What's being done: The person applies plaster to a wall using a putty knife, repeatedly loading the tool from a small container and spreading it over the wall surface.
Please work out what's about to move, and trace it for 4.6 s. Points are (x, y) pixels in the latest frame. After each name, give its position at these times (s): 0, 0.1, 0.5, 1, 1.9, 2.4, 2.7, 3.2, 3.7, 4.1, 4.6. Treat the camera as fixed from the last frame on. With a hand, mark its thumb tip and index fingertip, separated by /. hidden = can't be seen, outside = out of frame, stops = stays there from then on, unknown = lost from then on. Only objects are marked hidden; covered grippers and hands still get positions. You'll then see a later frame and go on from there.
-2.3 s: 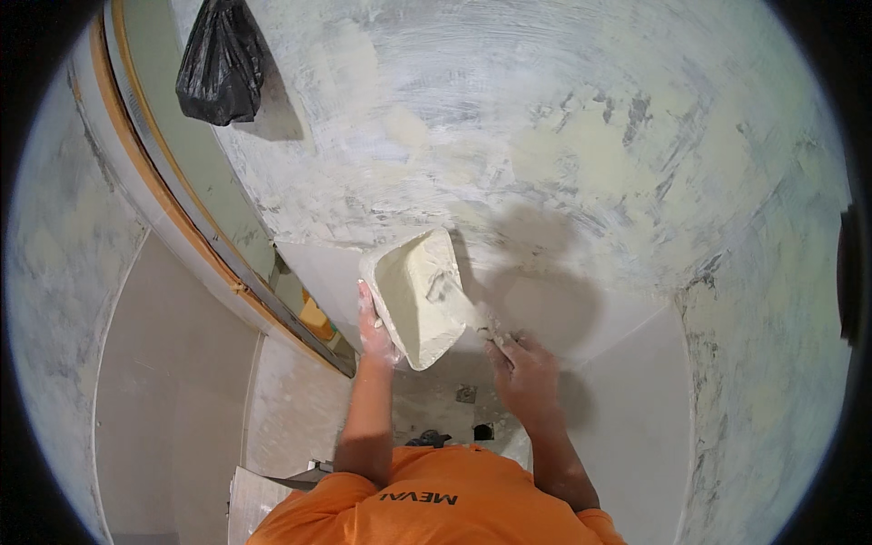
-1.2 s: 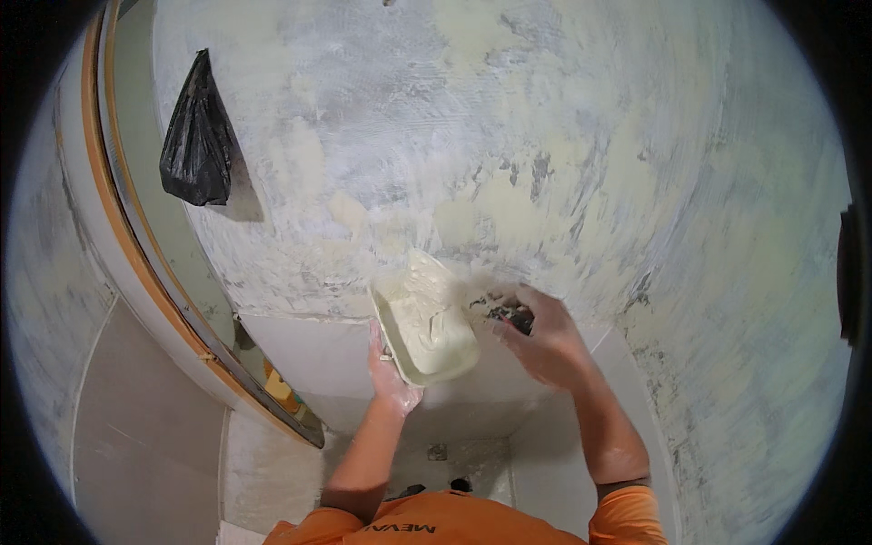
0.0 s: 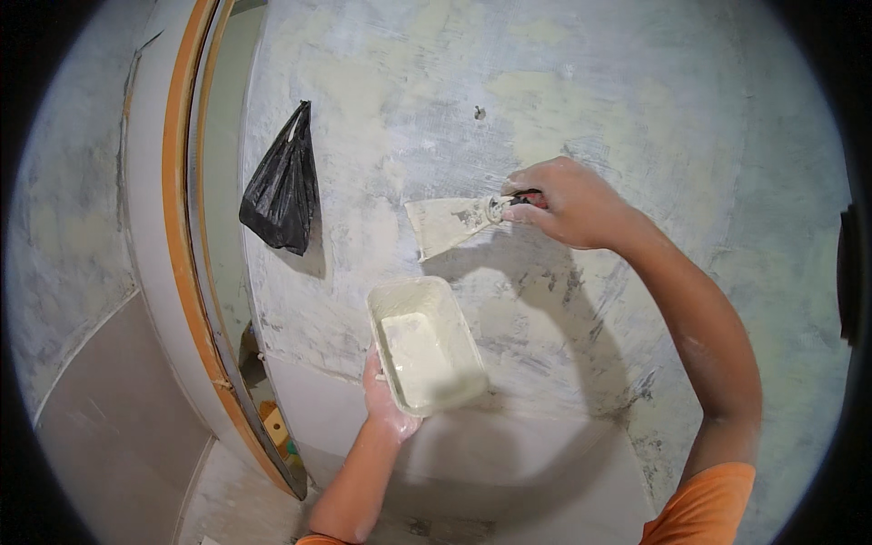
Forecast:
white plastic plaster tub: (426, 346) (414, 352) (374, 375) (363, 380) (331, 374) (346, 382) (358, 388) (359, 383) (362, 384) (380, 398) (373, 412)
putty knife: (474, 215) (469, 216) (550, 223) (516, 235) (429, 325) (461, 367) (472, 283) (562, 299) (479, 317) (458, 393) (387, 402)
left hand: (376, 341)/(414, 324) (366, 348)/(403, 332) (331, 372)/(358, 356) (319, 371)/(344, 357) (296, 374)/(318, 358) (307, 378)/(328, 366) (322, 384)/(341, 371) (318, 377)/(337, 364) (321, 377)/(346, 365) (332, 381)/(364, 374) (325, 392)/(355, 381)
right hand: (518, 218)/(523, 205) (500, 218)/(510, 204) (567, 223)/(601, 234) (527, 230)/(562, 228) (433, 344)/(430, 368) (473, 391)/(473, 394) (487, 299)/(502, 315) (566, 314)/(583, 347) (485, 334)/(482, 355) (467, 412)/(463, 427) (411, 431)/(414, 412)

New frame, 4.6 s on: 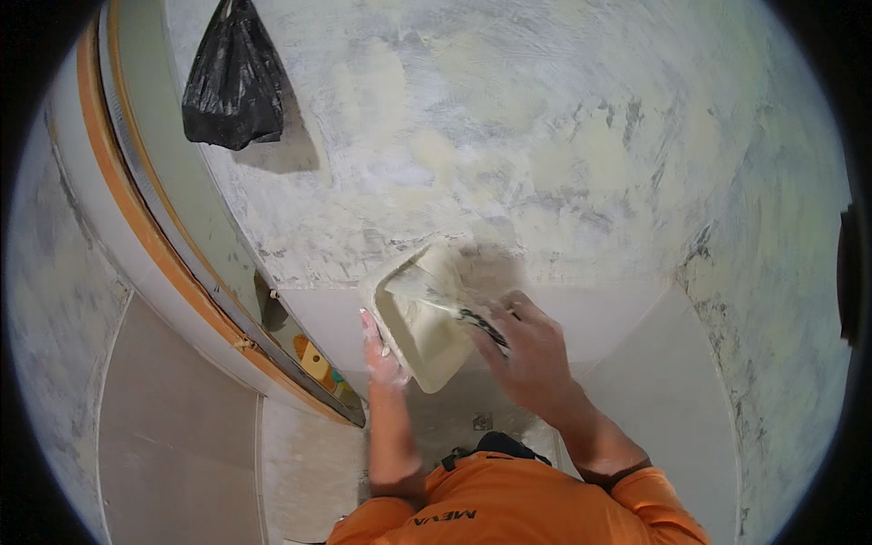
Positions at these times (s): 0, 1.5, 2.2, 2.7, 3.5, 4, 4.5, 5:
white plastic plaster tub: (421, 317) (415, 306) (455, 302) (466, 300) (419, 289) (414, 293) (346, 296) (343, 307)
putty knife: (443, 302) (460, 359) (493, 259) (505, 171) (463, 315) (470, 348) (468, 354) (445, 325)
left hand: (359, 311)/(390, 285) (363, 299)/(386, 287) (407, 302)/(434, 283) (425, 306)/(453, 292) (380, 305)/(407, 280) (364, 301)/(386, 279) (315, 317)/(334, 292) (326, 331)/(337, 303)
right hand: (482, 333)/(480, 306) (476, 362)/(482, 374) (522, 286)/(520, 284) (547, 201)/(553, 184) (504, 340)/(496, 321) (503, 382)/(497, 362) (502, 378)/(494, 355) (482, 346)/(467, 351)

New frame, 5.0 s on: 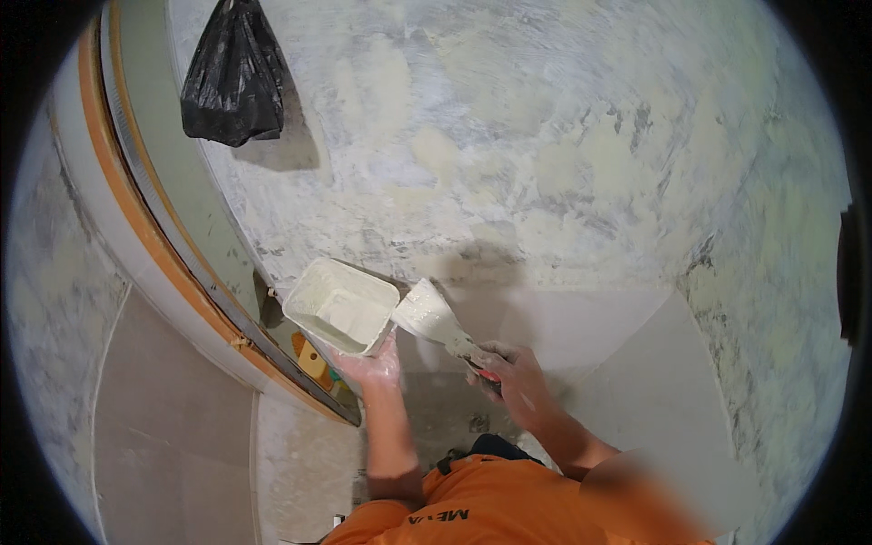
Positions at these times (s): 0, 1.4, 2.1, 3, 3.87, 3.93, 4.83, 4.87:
white plastic plaster tub: (341, 308) (379, 320) (446, 261) (515, 188) (508, 232) (509, 234) (537, 238) (543, 239)
putty knife: (444, 331) (425, 366) (493, 203) (562, 43) (693, 84) (680, 77) (596, 90) (598, 94)
left hand: (323, 332)/(335, 304) (327, 326)/(352, 304) (390, 270)/(428, 247) (474, 197)/(504, 182) (449, 227)/(492, 219) (453, 227)/(496, 222) (486, 229)/(526, 224) (493, 227)/(531, 224)
right hand: (481, 353)/(466, 358) (449, 375)/(439, 365) (535, 253)/(534, 216) (596, 44)/(647, 59) (705, 98)/(746, 121) (700, 88)/(746, 116) (641, 86)/(682, 86) (637, 94)/(676, 95)

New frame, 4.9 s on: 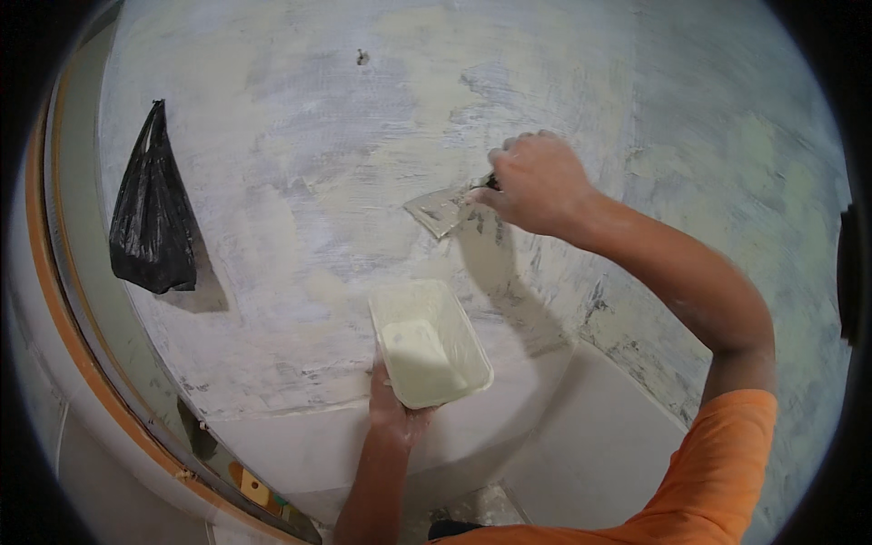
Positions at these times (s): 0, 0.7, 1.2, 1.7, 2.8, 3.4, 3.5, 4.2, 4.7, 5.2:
white plastic plaster tub: (429, 343) (424, 363) (423, 369) (376, 384) (374, 395) (354, 401) (354, 400) (333, 409) (360, 419) (325, 427)
putty knife: (451, 206) (441, 225) (369, 213) (355, 284) (346, 248) (369, 165) (396, 237) (444, 316) (426, 336) (392, 444)
left hand: (382, 345)/(417, 333) (371, 364)/(406, 348) (371, 377)/(407, 357) (332, 392)/(359, 373) (329, 401)/(360, 383) (313, 409)/(338, 386) (310, 410)/(341, 388) (292, 417)/(313, 397) (333, 425)/(345, 409) (297, 449)/(312, 418)
right hand: (485, 195)/(522, 182) (475, 216)/(505, 198) (401, 206)/(445, 190) (393, 276)/(401, 271) (370, 220)/(389, 214) (395, 181)/(430, 208) (407, 264)/(427, 292) (453, 328)/(451, 357) (447, 365)/(447, 389) (424, 450)/(433, 474)

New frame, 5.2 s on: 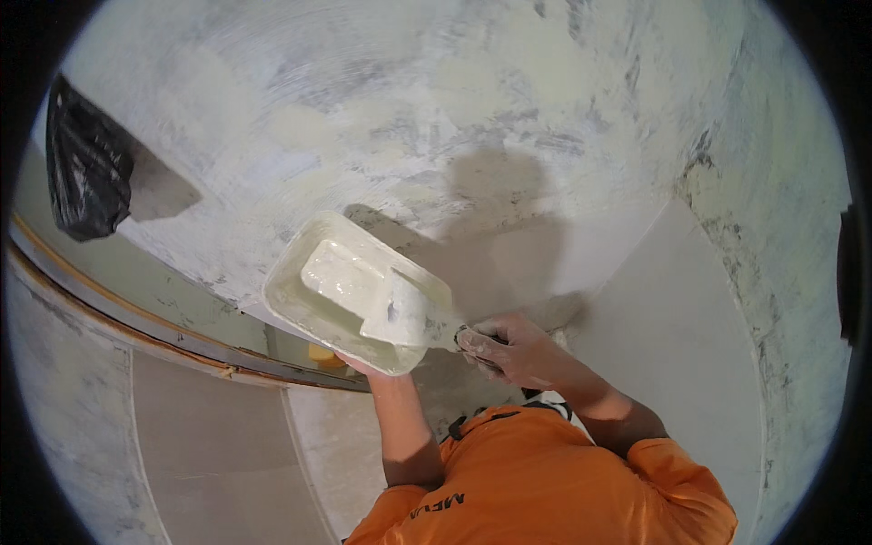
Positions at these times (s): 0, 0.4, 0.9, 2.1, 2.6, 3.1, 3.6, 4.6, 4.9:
white plastic plaster tub: (354, 292) (338, 285) (418, 279) (373, 334) (378, 328) (430, 238) (406, 220) (424, 195) (412, 172)
putty knife: (424, 322) (502, 328) (485, 304) (477, 339) (482, 367) outside hidden outside hidden
left hand: (322, 326)/(340, 282) (319, 319)/(333, 283) (387, 317)/(403, 274) (324, 359)/(336, 324) (346, 344)/(354, 341) (360, 253)/(386, 219) (320, 240)/(357, 199) (338, 215)/(381, 176) (299, 202)/(354, 153)
right hand: (463, 333)/(472, 364) (533, 341)/(543, 362) (529, 347)/(525, 318) (527, 360)/(530, 346) (516, 357)/(512, 370) (708, 39)/(672, 31) outside (585, 61)/(576, 9) unknown

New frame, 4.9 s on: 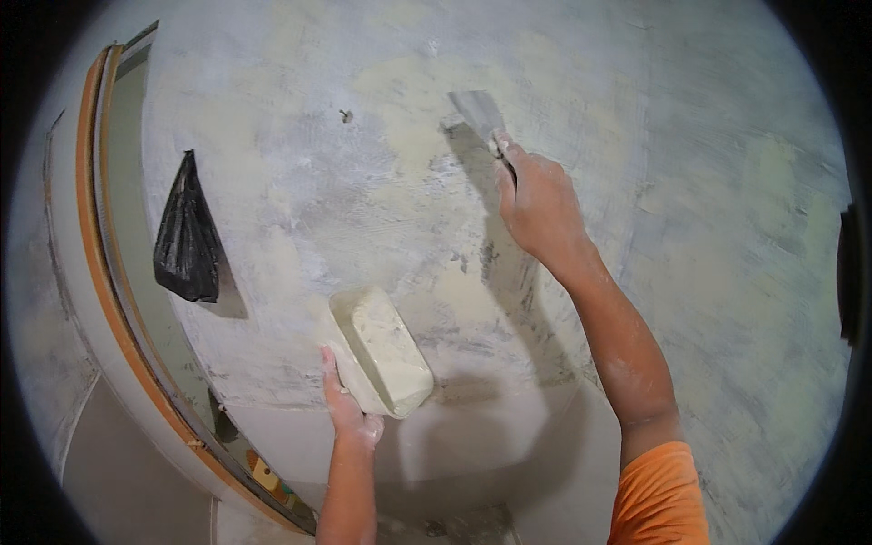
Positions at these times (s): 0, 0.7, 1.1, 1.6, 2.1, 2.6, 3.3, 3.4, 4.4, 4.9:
white plastic plaster tub: (379, 352) (292, 353) (280, 383) (264, 411) (245, 413) (300, 412) (313, 397) (325, 375) (365, 287) (361, 288)
putty knife: (488, 128) (362, 208) (334, 315) (321, 434) (299, 438) (317, 426) (332, 367) (340, 350) (376, 147) (391, 186)
left hand: (322, 349)/(351, 334) (240, 366)/(268, 338) (228, 399)/(257, 359) (213, 432)/(229, 390) (210, 440)/(219, 401) (256, 421)/(276, 394) (268, 405)/(292, 376) (277, 387)/(303, 358) (314, 294)/(355, 276) (314, 300)/(350, 280)
right hand: (500, 175)/(501, 153) (407, 257)/(381, 218) (382, 334)/(365, 302) (382, 424)/(393, 420) (339, 460)/(354, 449) (334, 421)/(338, 402) (373, 370)/(389, 357) (379, 359)/(393, 355) (416, 187)/(409, 158) (437, 234)/(422, 199)

